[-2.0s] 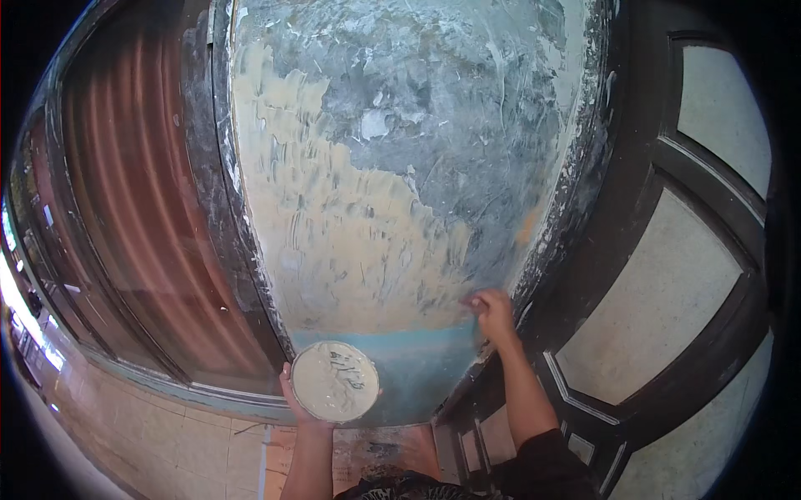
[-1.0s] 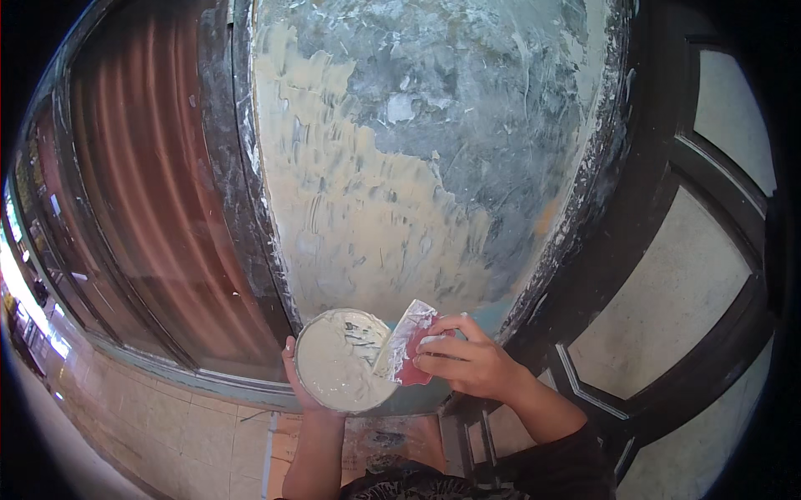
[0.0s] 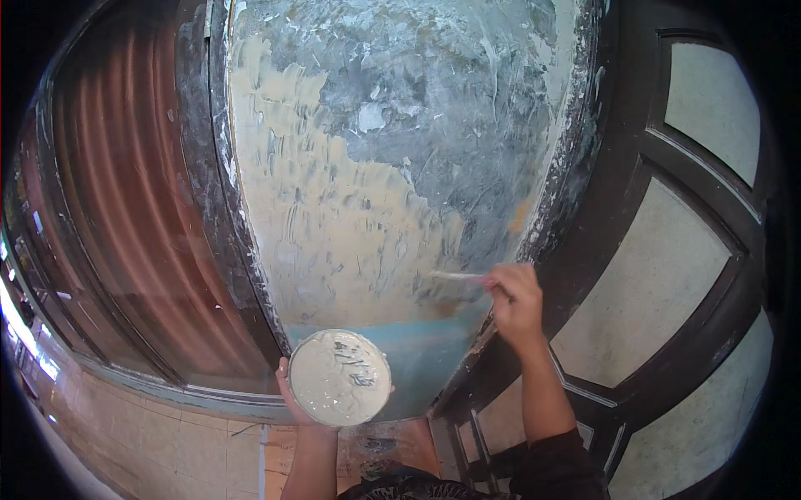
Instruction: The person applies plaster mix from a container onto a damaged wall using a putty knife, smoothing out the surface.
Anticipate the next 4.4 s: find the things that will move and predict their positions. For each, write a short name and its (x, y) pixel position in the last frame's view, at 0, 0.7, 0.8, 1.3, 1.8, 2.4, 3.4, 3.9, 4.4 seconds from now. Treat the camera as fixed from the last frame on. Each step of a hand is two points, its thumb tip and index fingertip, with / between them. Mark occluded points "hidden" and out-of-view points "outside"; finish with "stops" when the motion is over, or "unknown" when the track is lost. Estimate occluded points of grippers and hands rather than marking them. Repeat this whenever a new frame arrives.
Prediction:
round container of plaster: (339, 377) (336, 387) (336, 388) (337, 386) (345, 383) (352, 356) (349, 361) (346, 366) (326, 381)
red putty knife: (466, 278) (496, 271) (491, 276) (491, 273) (497, 264) (424, 344) (415, 347) (420, 346) (500, 288)
left hand: (277, 360)/(327, 335) (277, 370)/(324, 346) (277, 372)/(324, 346) (279, 370)/(327, 346) (287, 364)/(339, 343) (290, 333)/(336, 312) (287, 338)/(333, 317) (283, 347)/(329, 324) (271, 365)/(316, 341)
right hand: (491, 286)/(487, 277) (509, 266)/(510, 260) (505, 271)/(506, 264) (501, 272)/(503, 265) (508, 262)/(507, 257) (454, 368)/(434, 362) (444, 371)/(425, 363) (446, 357)/(435, 351) (516, 287)/(517, 279)

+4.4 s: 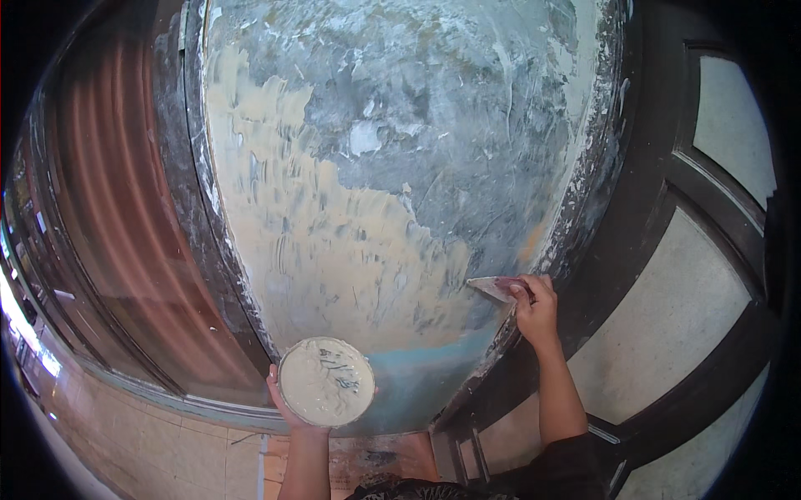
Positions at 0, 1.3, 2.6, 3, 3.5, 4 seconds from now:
round container of plaster: (325, 381) (324, 385) (335, 380) (340, 368) (346, 372) (351, 375)
red putty knife: (499, 287) (485, 275) (452, 304) (423, 352) (418, 354) (464, 301)
left hand: (270, 366)/(316, 342) (268, 371)/(307, 350) (276, 365)/(317, 342) (275, 345)/(322, 323) unknown
right hand: (515, 287)/(517, 279) (500, 268)/(502, 258) (489, 306)/(480, 298) (449, 377)/(430, 371) (443, 377)/(426, 371) (498, 309)/(491, 299)

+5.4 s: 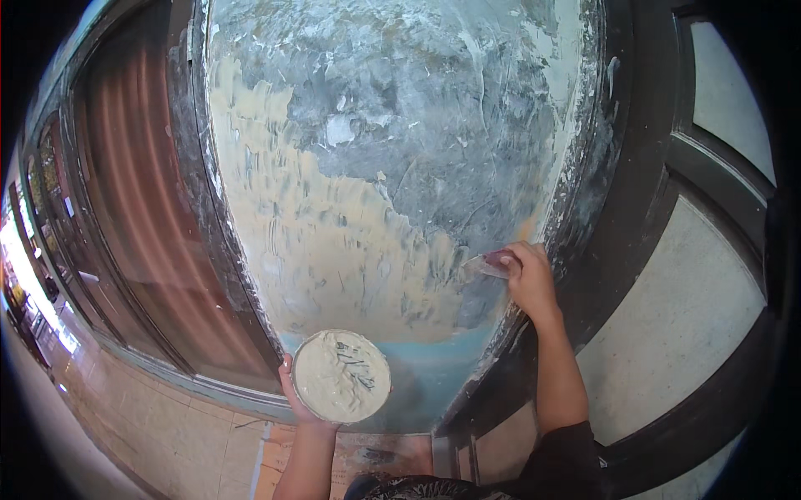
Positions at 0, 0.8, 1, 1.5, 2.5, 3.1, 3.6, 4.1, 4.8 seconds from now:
round container of plaster: (340, 376) (342, 379) (343, 380) (329, 359) (297, 342) (275, 321) (239, 335) (229, 342) (234, 348)
red putty knife: (489, 264) (487, 276) (487, 256) (409, 329) (330, 294) (319, 156) (298, 45) stops
left hand: (281, 356)/(326, 336) (282, 358)/(326, 338) (282, 360)/(327, 339) (261, 335)/(311, 310) (231, 314)/(274, 289) (220, 302)/(262, 276) (190, 320)/(225, 291) (184, 330)/(210, 305) (189, 339)/(209, 316)
right hand: (506, 261)/(502, 253) (499, 273)/(497, 264) (505, 259)/(504, 251) (432, 363)/(419, 355) (357, 329)/(341, 315) (348, 145)/(338, 130) (292, 27)/(309, 11) stops

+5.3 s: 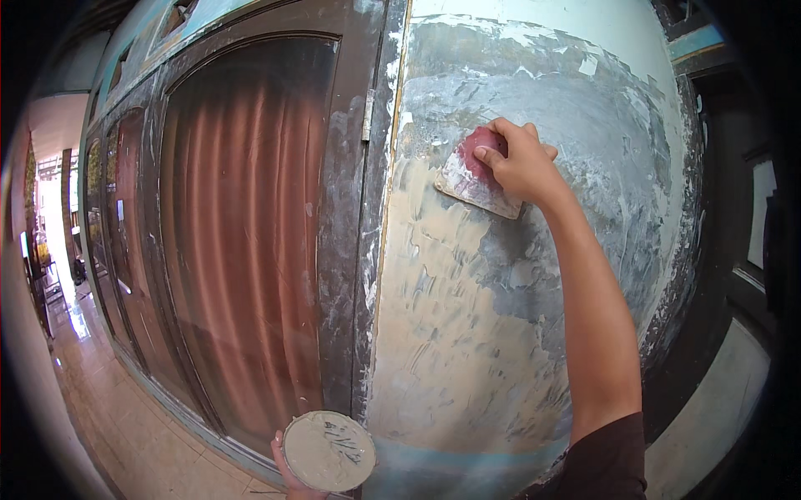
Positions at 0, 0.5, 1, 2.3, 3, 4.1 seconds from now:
round container of plaster: (329, 451) (324, 454) (315, 456) (307, 455) (323, 414) (338, 419)
red putty knife: (478, 172) (481, 175) (480, 181) (474, 171) (393, 380) (422, 416)
left hand: (274, 431)/(303, 415) (267, 435)/(295, 418) (260, 438)/(289, 421) (249, 441)/(276, 422) (255, 386)/(302, 365) (272, 388)/(320, 370)
right hand: (480, 152)/(489, 137) (482, 154)/(491, 139) (483, 160)/(491, 145) (483, 148)/(494, 135) (413, 407)/(394, 398) (444, 452)/(422, 445)

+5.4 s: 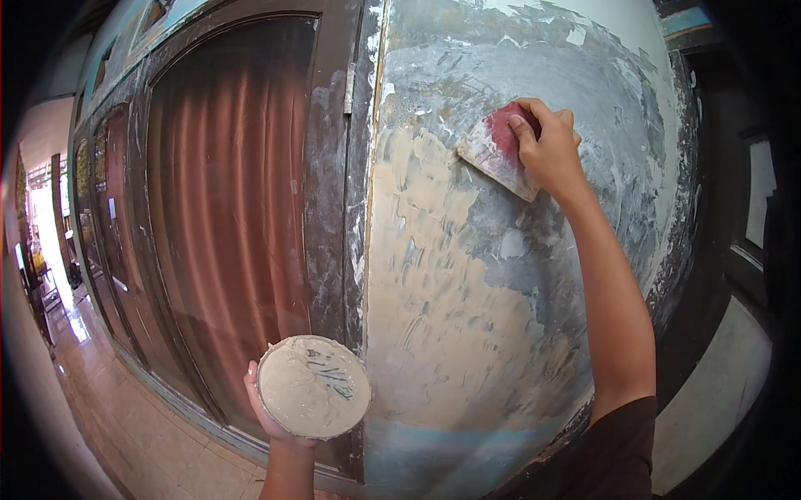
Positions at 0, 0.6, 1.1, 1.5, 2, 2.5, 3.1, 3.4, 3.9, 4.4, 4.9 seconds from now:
round container of plaster: (313, 387) (308, 388) (304, 392) (306, 392) (301, 392) (297, 391) (311, 391) (310, 396) (326, 406) (335, 410) (343, 407)
red putty knife: (499, 150) (495, 168) (502, 151) (495, 138) (484, 146) (483, 154) (513, 129) (428, 247) (406, 396) (416, 395) (419, 384)
left hand: (249, 363)/(291, 340) (246, 364)/(279, 341) (241, 369)/(277, 345) (241, 371)/(277, 346) (236, 371)/(270, 346) (234, 371)/(269, 346) (245, 368)/(282, 343) (240, 373)/(286, 347) (254, 378)/(295, 352) (266, 380)/(304, 356) (273, 377)/(314, 353)
right hand: (509, 122)/(512, 110) (503, 138)/(508, 122) (510, 121)/(514, 109) (502, 111)/(504, 100) (491, 116)/(494, 105) (488, 120)/(493, 110) (524, 102)/(526, 93) (478, 230)/(459, 226) (427, 436)/(414, 421) (432, 436)/(424, 418) (440, 422)/(420, 410)

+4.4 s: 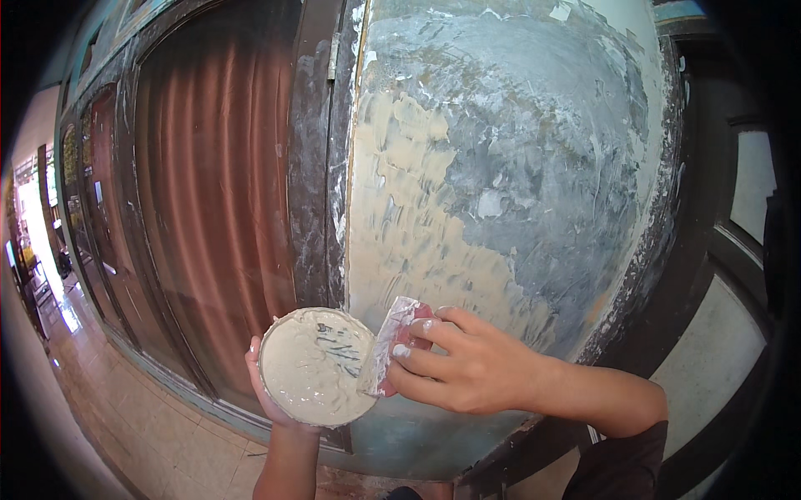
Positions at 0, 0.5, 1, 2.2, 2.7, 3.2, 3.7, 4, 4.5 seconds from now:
round container of plaster: (318, 366) (325, 365) (337, 362) (310, 348) (307, 348) (305, 347) (302, 350) (296, 351) hidden
red putty knife: (394, 346) (398, 337) (406, 318) (485, 128) (473, 139) (470, 134) (484, 118) (477, 146) (404, 288)
left hand: (251, 339)/(287, 313) (257, 336)/(297, 310) (267, 334)/(308, 310) (246, 326)/(279, 301) (244, 329)/(277, 302) (243, 327)/(275, 301) (238, 329)/(270, 302) (234, 331)/(266, 304) unknown
right hand: (411, 389)/(402, 370) (420, 377)/(399, 363) (429, 337)/(416, 322) (489, 105)/(495, 99) (482, 109)/(487, 103) (477, 108)/(483, 101) (492, 93)/(502, 87) (487, 116)/(495, 108) (459, 264)/(434, 262)

